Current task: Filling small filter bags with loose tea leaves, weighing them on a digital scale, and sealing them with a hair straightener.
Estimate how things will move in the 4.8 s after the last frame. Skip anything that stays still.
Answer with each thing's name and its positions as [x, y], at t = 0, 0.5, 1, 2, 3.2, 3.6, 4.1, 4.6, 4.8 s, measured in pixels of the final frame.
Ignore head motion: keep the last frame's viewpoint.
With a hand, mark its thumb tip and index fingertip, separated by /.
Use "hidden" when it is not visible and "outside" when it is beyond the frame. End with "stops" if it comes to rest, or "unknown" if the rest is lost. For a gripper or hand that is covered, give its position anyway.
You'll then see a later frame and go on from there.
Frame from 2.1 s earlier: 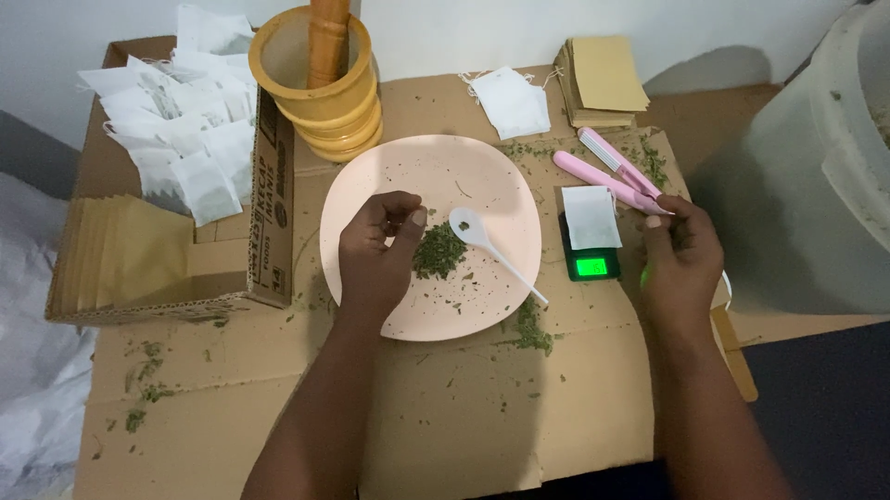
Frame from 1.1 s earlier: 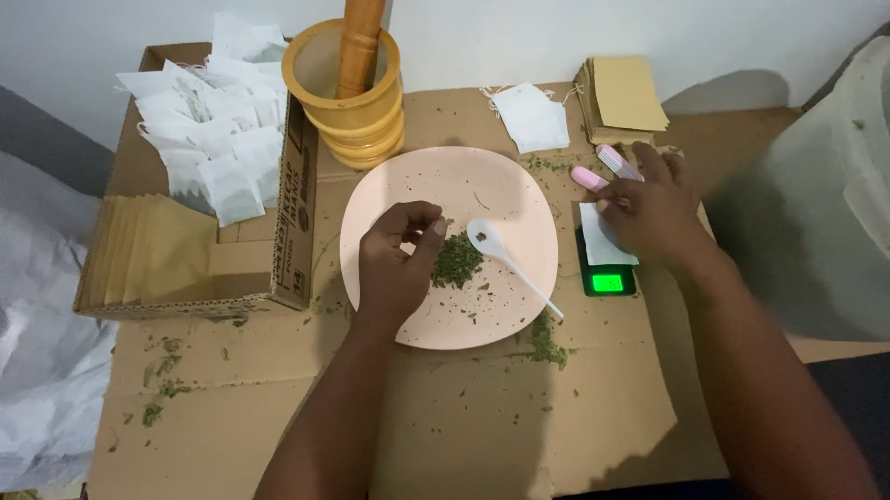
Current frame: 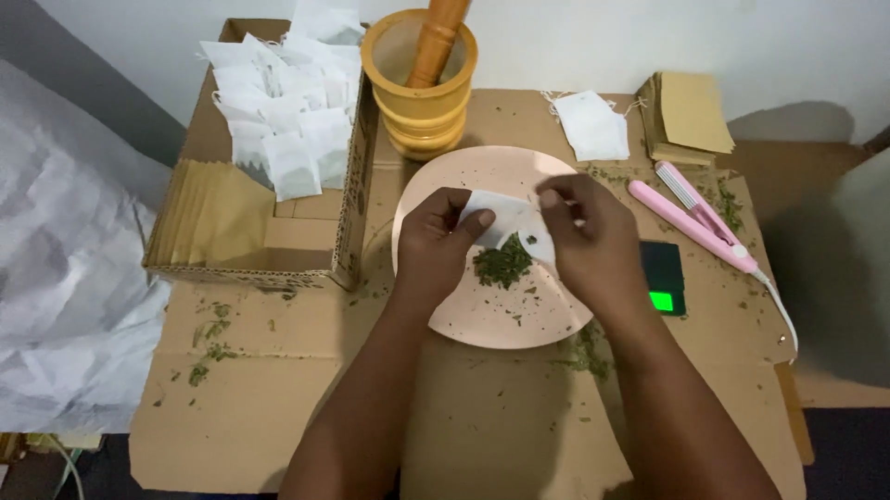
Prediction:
white filter tea bag: [506, 224] [479, 207] [480, 209] [509, 228] [517, 223] stops
white plastic spoon: [548, 261] [555, 260] [553, 252] [556, 230] stops
left hand: [484, 212]/[482, 203] [456, 198]/[462, 197] [457, 196]/[466, 202] [484, 212]/[500, 198] [488, 220]/[485, 200] stops
right hand: [551, 192]/[543, 187] [564, 270]/[572, 266] [564, 263]/[569, 250] [580, 224]/[574, 241] [562, 231]/[562, 230] stops

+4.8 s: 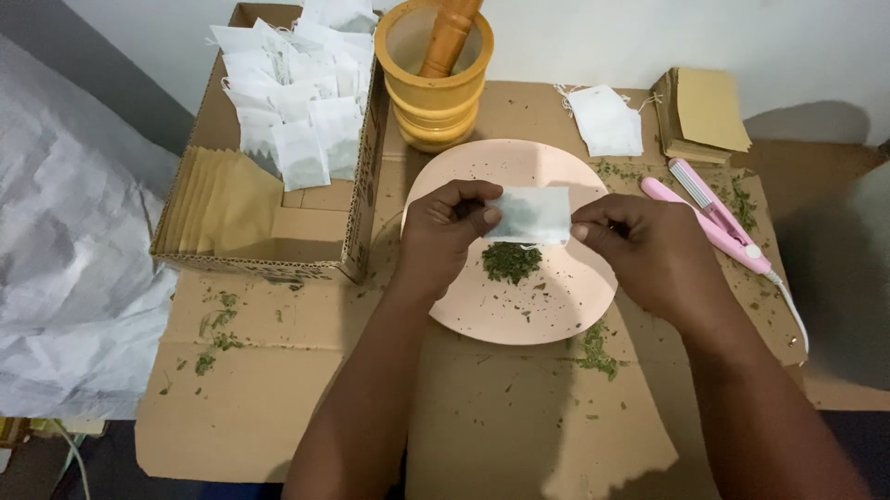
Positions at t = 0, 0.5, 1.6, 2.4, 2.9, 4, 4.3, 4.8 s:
white filter tea bag: [530, 214] [525, 216] [513, 215] [506, 227] [480, 208] [519, 197] [522, 207] [512, 216]
white plastic spoon: [573, 226] [567, 231] [568, 229] [562, 239] [584, 233] [559, 251] stops
left hand: [497, 213]/[496, 191] [493, 207]/[495, 192] [517, 219]/[486, 155] [490, 241]/[502, 194] [484, 229]/[477, 179] [511, 229]/[497, 159] [533, 233]/[530, 185] [538, 234]/[537, 197]
right hand: [578, 229]/[574, 228] [572, 235]/[565, 222] [579, 234]/[572, 222] [573, 242]/[563, 231] [594, 235]/[592, 230] [541, 201]/[541, 188] [546, 201]/[546, 191] [537, 207]/[538, 199]

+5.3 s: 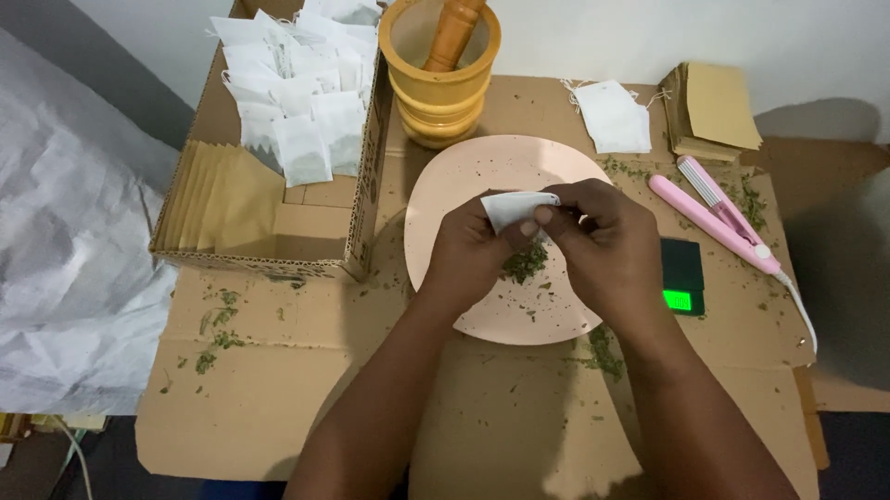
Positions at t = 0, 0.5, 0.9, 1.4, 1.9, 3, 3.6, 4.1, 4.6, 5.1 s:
white filter tea bag: [517, 211] [506, 199] [505, 206] [504, 206] [505, 206] [502, 208] [506, 209] [561, 259] [575, 276] [700, 246]
left hand: [536, 221]/[536, 200] [510, 203]/[512, 201] [507, 203]/[513, 204] [505, 204]/[514, 199] [509, 204]/[513, 198] [505, 203]/[517, 197] [514, 202]/[524, 198] [565, 255]/[564, 249] [581, 282]/[586, 263] [549, 247]/[553, 231]
right hand: [543, 206]/[544, 196] [738, 235]/[714, 228] [726, 270]/[692, 263] [724, 267]/[685, 265] [733, 267]/[686, 267] [709, 300]/[710, 249] [703, 298]/[707, 256] [631, 298]/[642, 267] [598, 302]/[614, 270] [720, 281]/[740, 257]

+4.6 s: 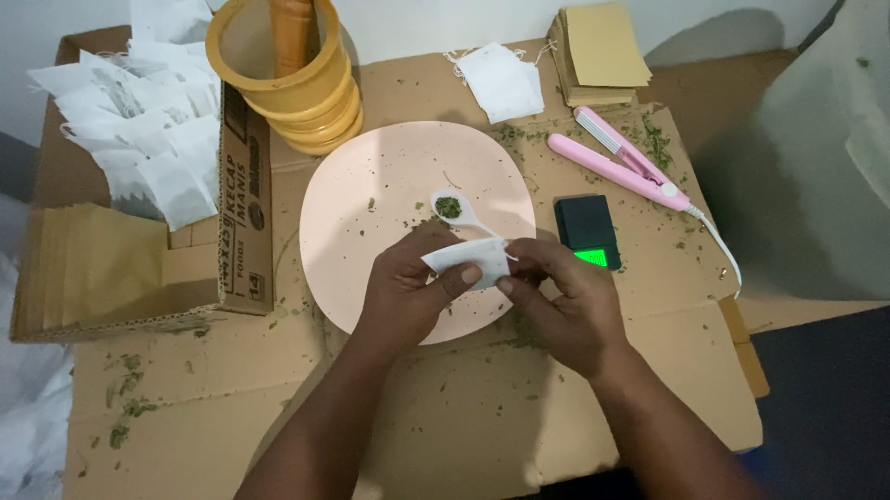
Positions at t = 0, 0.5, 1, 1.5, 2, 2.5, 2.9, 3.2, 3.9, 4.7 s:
white filter tea bag: [470, 261] [595, 200] [592, 209] stops
left hand: [471, 268]/[473, 247] [431, 238]/[438, 219] [436, 239]/[439, 221] [436, 241]/[440, 223] [437, 240]/[441, 223] [436, 240]/[440, 221] [436, 239]/[441, 223] [434, 239]/[440, 224] [437, 239]/[442, 222] [442, 244]/[445, 225]
right hand: [499, 282]/[507, 246] [620, 231]/[635, 203] [616, 238]/[632, 209] [618, 238]/[635, 207] [645, 215]/[649, 198] [647, 215]/[653, 196] [649, 211]/[652, 196] [645, 214]/[651, 197] [641, 214]/[646, 196] [638, 183]/[600, 179]

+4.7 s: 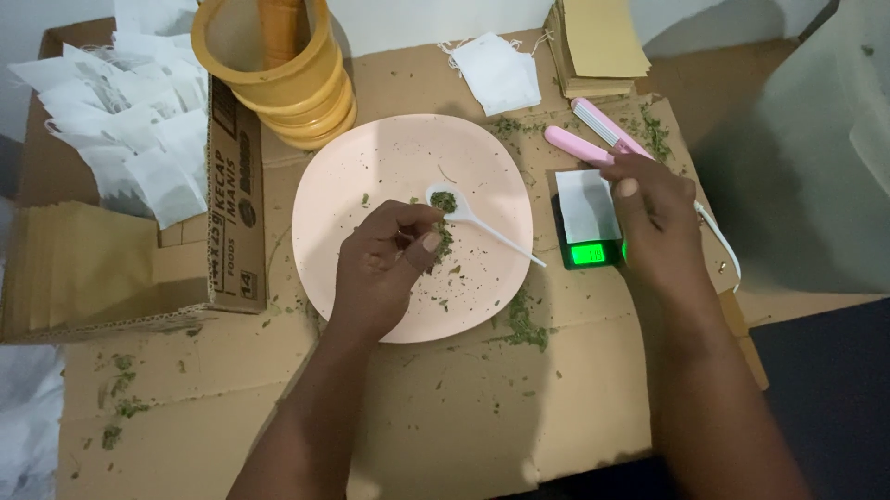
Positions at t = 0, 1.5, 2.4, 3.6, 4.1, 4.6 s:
white filter tea bag: [585, 206] [549, 219] [470, 258] [431, 235] stops
left hand: [436, 239]/[439, 219] [481, 271]/[466, 207] [468, 250]/[457, 228] [421, 226]/[420, 218] stops
right hand: [636, 174]/[597, 170] [583, 225]/[587, 200] [493, 280]/[486, 274] [636, 225]/[615, 212] [611, 268]/[596, 216] [613, 271]/[595, 219]

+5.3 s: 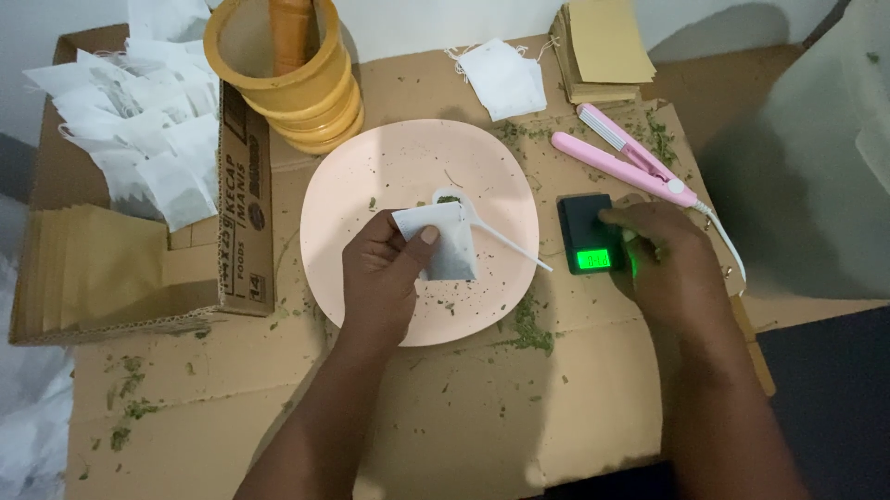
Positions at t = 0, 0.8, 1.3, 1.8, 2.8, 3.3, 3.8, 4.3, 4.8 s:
white filter tea bag: [439, 242] [438, 241] [440, 241] [451, 248] [578, 200] [599, 200] [593, 207] stops
right hand: [623, 266]/[602, 218] [628, 250]/[615, 214] [626, 254]/[614, 211] [607, 233]/[608, 203] [604, 226]/[611, 205] [624, 225]/[629, 201] [620, 228]/[626, 209] [643, 212]/[641, 202] [649, 210]/[644, 202]

